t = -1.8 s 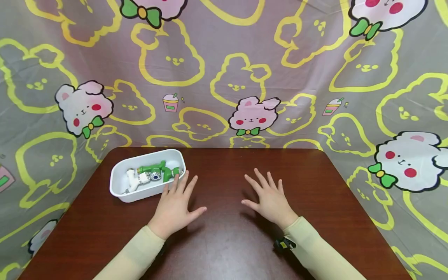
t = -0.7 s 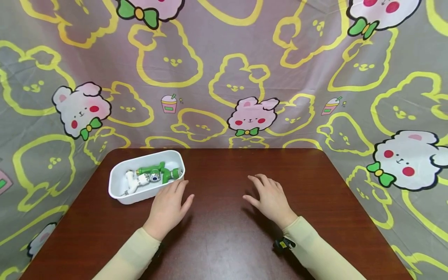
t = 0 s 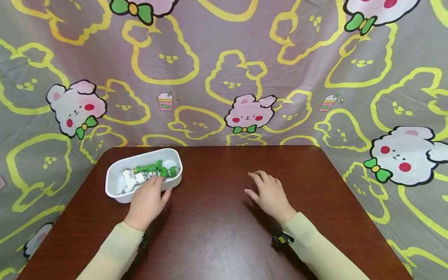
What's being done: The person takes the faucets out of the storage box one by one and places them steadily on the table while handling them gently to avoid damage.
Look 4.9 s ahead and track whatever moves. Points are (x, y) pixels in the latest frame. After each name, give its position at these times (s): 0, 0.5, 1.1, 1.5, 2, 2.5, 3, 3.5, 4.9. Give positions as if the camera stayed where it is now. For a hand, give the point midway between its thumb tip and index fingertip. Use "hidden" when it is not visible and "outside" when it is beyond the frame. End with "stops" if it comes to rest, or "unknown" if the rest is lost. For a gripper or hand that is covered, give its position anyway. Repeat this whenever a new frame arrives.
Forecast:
white plastic storage box: (143, 176) (144, 176) (144, 175) (145, 176) (150, 177) (156, 177) (162, 177) (167, 178) (182, 177)
white faucet: (131, 181) (131, 181) (131, 181) (132, 181) (135, 182) (141, 182) (147, 182) (152, 182) (167, 181)
left hand: (167, 185) (164, 184) (163, 184) (165, 184) (169, 185) (176, 186) (182, 187) (186, 189) (202, 190)
right hand: (247, 182) (249, 181) (250, 180) (250, 181) (250, 181) (249, 180) (247, 177) (240, 174) (223, 172)

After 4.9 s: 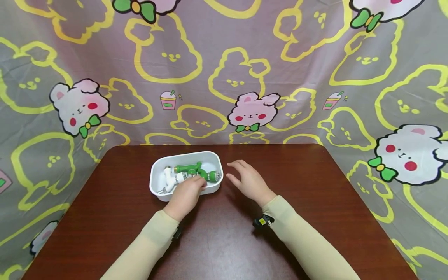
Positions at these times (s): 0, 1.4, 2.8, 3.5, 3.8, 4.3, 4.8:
white plastic storage box: (186, 176) (194, 177) (195, 178) (195, 178) (196, 178) (202, 177) (207, 177)
white faucet: (171, 180) (180, 181) (181, 181) (180, 181) (182, 181) (187, 180) (192, 180)
left hand: (206, 188) (213, 192) (162, 173) (162, 174) (163, 174) (170, 173) (174, 173)
right hand: (226, 170) (226, 175) (228, 171) (228, 170) (228, 170) (233, 170) (238, 170)

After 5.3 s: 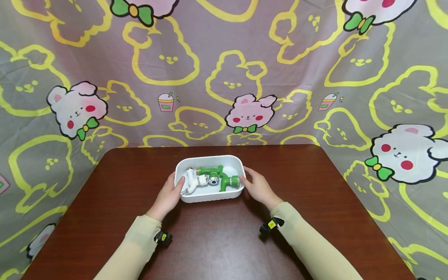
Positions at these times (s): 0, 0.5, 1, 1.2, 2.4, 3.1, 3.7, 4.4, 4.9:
white plastic storage box: (210, 178) (215, 179) (217, 180) (218, 181) (220, 183) (221, 186) stops
white faucet: (194, 181) (199, 182) (201, 183) (201, 183) (203, 187) stops

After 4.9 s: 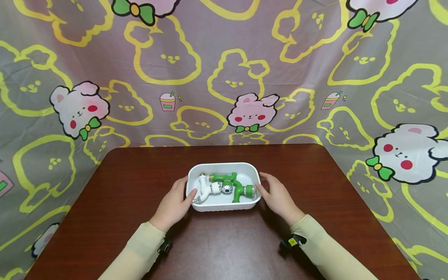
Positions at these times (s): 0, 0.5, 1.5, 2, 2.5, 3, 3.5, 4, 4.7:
left hand: (192, 183) (197, 185) (199, 192) stops
right hand: (258, 179) (258, 176) (242, 175) (234, 182) (226, 180) (219, 179) (213, 184) (213, 190) (214, 190)

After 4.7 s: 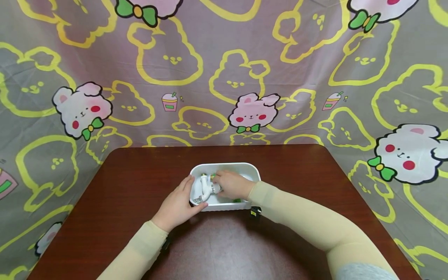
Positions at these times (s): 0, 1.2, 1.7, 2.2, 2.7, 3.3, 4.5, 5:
white faucet: (208, 188) (208, 187) (207, 187) (208, 185) (209, 184) (212, 179) (236, 164) (248, 159)
right hand: (215, 191) (214, 189) (212, 186) (211, 184) (212, 183) (215, 178) (240, 165) (253, 161)

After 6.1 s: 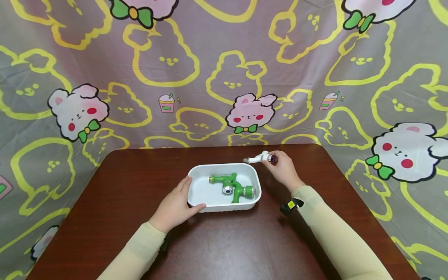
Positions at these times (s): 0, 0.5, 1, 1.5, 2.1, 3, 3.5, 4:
white faucet: (262, 158) (263, 162) (262, 164) (262, 164) (263, 165) stops
right hand: (266, 159) (265, 163) (265, 165) (265, 166) (265, 168) (266, 174) stops

